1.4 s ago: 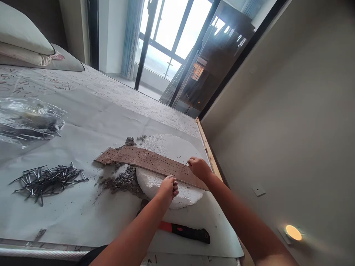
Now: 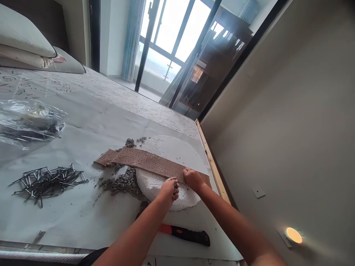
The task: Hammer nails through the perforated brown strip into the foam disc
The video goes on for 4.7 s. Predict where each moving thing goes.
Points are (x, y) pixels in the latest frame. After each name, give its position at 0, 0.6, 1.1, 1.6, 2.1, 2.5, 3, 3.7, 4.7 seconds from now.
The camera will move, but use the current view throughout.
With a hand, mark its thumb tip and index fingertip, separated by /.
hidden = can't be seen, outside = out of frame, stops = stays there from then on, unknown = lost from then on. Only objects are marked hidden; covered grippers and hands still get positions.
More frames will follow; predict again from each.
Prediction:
single steel nail: (184, 171) (177, 178) (186, 175) (186, 176) (188, 174) (188, 171) (190, 175) (188, 177) (190, 175)
right hand: (188, 176)/(185, 177) (179, 177)/(177, 181) (190, 176)/(188, 179) (189, 176)/(188, 178) (190, 172)/(190, 174) (189, 170)/(188, 173) (193, 175)/(192, 179) (192, 178)/(190, 180) (194, 175)/(191, 176)

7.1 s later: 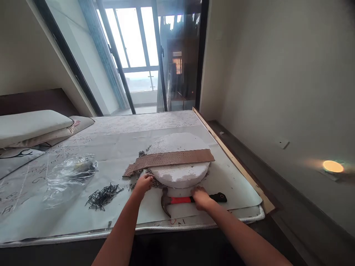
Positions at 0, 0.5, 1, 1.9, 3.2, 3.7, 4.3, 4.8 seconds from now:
red and black claw hammer: (191, 199) (190, 198) (195, 182) (206, 173) (197, 160) (199, 161) (194, 166) (196, 164)
small handful of nails: (149, 177) (144, 188) (155, 193) (155, 199) stops
single steel nail: hidden hidden hidden (160, 180) (179, 153) (179, 156) stops
left hand: (154, 178)/(154, 178) (145, 195)/(148, 193) (153, 197)/(156, 194) (160, 180)/(163, 180) (180, 151)/(180, 157) (181, 153)/(181, 159) stops
right hand: (199, 205)/(193, 195) (193, 203)/(192, 200) (185, 188)/(194, 188) (196, 176)/(204, 179) (188, 163)/(196, 165) (191, 162)/(196, 166) (190, 170)/(193, 170) (190, 169)/(193, 170)

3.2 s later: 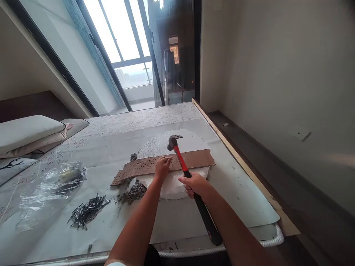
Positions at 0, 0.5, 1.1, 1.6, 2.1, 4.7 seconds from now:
red and black claw hammer: (187, 174) (189, 177) (185, 183) (187, 180) (185, 186) (202, 199)
right hand: (176, 179)/(187, 180) (178, 179)/(186, 184) (179, 188)/(183, 188) (179, 185)/(183, 187) (179, 191)/(182, 191) (192, 193)/(199, 191)

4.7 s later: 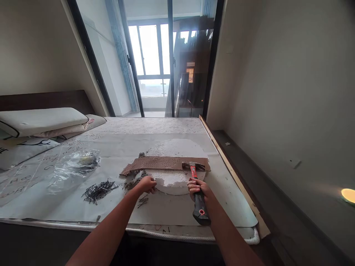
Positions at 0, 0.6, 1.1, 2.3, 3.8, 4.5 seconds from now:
red and black claw hammer: (196, 185) (193, 177) (193, 174) (190, 175) (187, 174) (185, 176)
right hand: (190, 180)/(195, 180) (186, 181)/(189, 179) (186, 178)/(188, 176) (185, 180)/(184, 175) (184, 182)/(183, 178) (184, 183)/(182, 180)

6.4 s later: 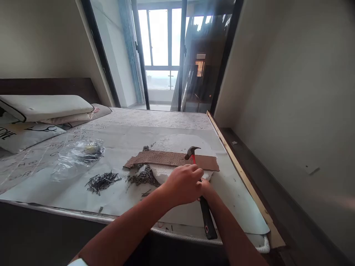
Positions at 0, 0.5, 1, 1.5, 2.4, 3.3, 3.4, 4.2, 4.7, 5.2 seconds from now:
red and black claw hammer: (200, 194) (203, 188) (202, 186) (202, 181) (206, 176) (202, 174) (202, 173) (199, 175) (200, 175) (198, 177)
right hand: (192, 184)/(193, 182) (197, 194)/(197, 189) (197, 192)/(197, 187) (196, 187)/(197, 183) (201, 183)/(201, 177) (198, 182)/(197, 175) (199, 181)/(197, 175) (198, 185)/(195, 179) stops

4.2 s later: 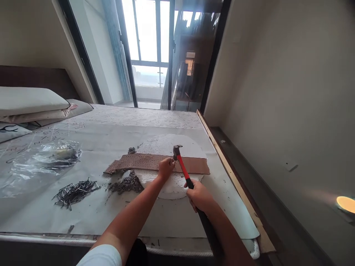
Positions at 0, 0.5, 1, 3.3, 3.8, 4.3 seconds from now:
red and black claw hammer: (190, 183) (191, 182) (188, 185) (195, 196) (199, 199) (198, 195)
left hand: (174, 162)/(172, 166) (173, 163)/(173, 167) (173, 164)/(174, 167) (132, 192)/(133, 193) (135, 203)/(129, 206) (136, 198)/(135, 200)
right hand: (189, 195)/(185, 188) (186, 193)/(184, 187) (186, 194)/(183, 188) (188, 194)/(189, 189) (196, 192)/(191, 191) (190, 193)/(197, 198)

